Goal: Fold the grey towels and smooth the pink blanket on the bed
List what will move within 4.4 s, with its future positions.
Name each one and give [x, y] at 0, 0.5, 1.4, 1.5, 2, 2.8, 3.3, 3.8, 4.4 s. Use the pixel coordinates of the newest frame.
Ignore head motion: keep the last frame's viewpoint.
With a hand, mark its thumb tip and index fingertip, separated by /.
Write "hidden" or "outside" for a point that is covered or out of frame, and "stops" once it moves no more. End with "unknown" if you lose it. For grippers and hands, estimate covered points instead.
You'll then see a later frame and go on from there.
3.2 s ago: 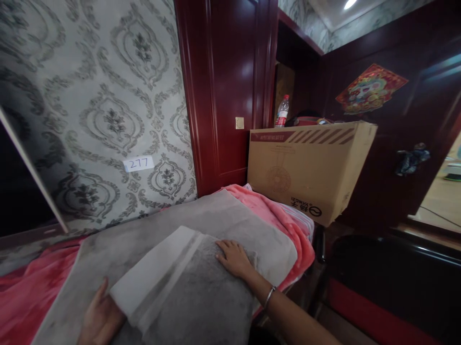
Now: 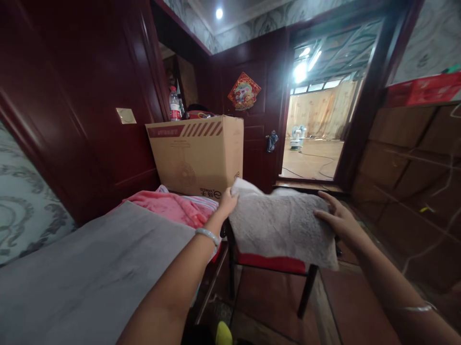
folded grey towel: [279, 224] [290, 228] [283, 220] [283, 220] [282, 228] hidden hidden hidden hidden
large grey towel: [97, 273] [97, 273] [97, 273] [97, 273] [97, 273] [97, 273] [97, 273] [97, 273] outside
left hand: [239, 194]/[238, 187] [240, 193]/[246, 191] [277, 223]/[268, 197] [277, 222]/[268, 196] [203, 257]/[205, 230] unknown
right hand: [312, 208]/[313, 193] [325, 209]/[321, 195] [298, 221]/[301, 198] [298, 221]/[301, 199] [300, 229]/[300, 201] [93, 304]/[89, 280] [64, 321]/[70, 301] [104, 294]/[107, 277] [183, 248]/[189, 238]

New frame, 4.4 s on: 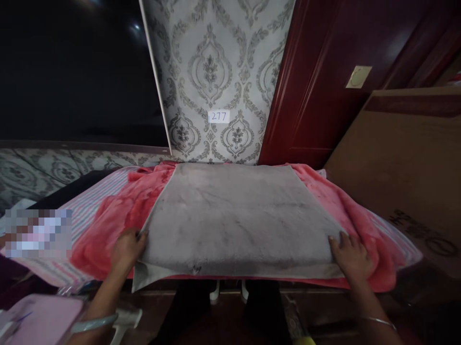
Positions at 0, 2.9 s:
left hand: [146, 231]/[142, 241] [169, 183]/[168, 189]
right hand: [333, 236]/[340, 233] [307, 192]/[310, 198]

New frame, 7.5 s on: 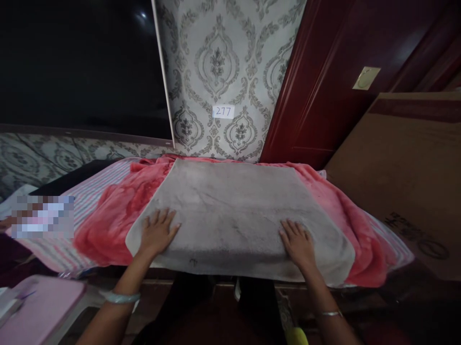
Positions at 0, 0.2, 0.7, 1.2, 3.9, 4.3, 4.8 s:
left hand: [177, 225]/[174, 212] [155, 225]/[151, 213] [221, 210]/[222, 199] [179, 198]/[181, 191] [145, 236]/[140, 228] [221, 250]/[229, 226] [156, 245]/[158, 222]
right hand: [282, 232]/[281, 222] [310, 239]/[310, 230] [249, 210]/[248, 200] [299, 216]/[301, 208] [317, 241]/[316, 236] [243, 243]/[238, 227] [336, 246]/[334, 234]

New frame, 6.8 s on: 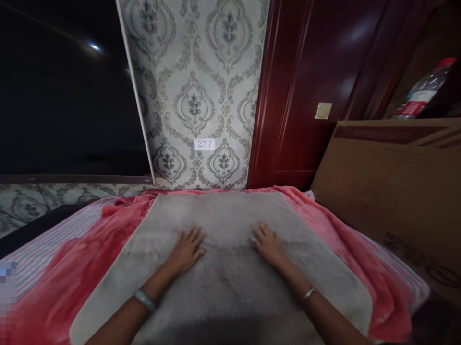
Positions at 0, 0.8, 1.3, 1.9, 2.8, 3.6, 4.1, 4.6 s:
right hand: [256, 238]/[254, 227] [280, 219]/[283, 213] [273, 215]/[277, 211] [243, 208]/[243, 202] [271, 203]/[276, 199] [270, 203]/[275, 199] [292, 250]/[291, 238] [319, 273]/[321, 261]

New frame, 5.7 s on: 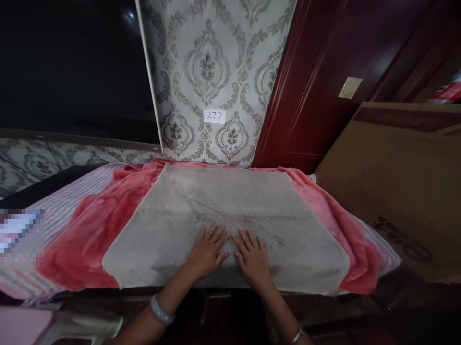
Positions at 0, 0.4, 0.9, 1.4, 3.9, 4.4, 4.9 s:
large grey towel: [226, 218] [226, 218] [226, 218] [226, 218] [230, 223] [230, 223] [216, 221]
left hand: [226, 255]/[230, 235] [177, 240]/[179, 226] [138, 238]/[135, 224] [139, 237]/[136, 224] [140, 209]/[137, 204] [140, 208]/[139, 204] unknown
right hand: [238, 252]/[231, 236] [276, 250]/[271, 236] [309, 248]/[308, 238] [311, 250]/[310, 239] [323, 220]/[322, 216] unknown

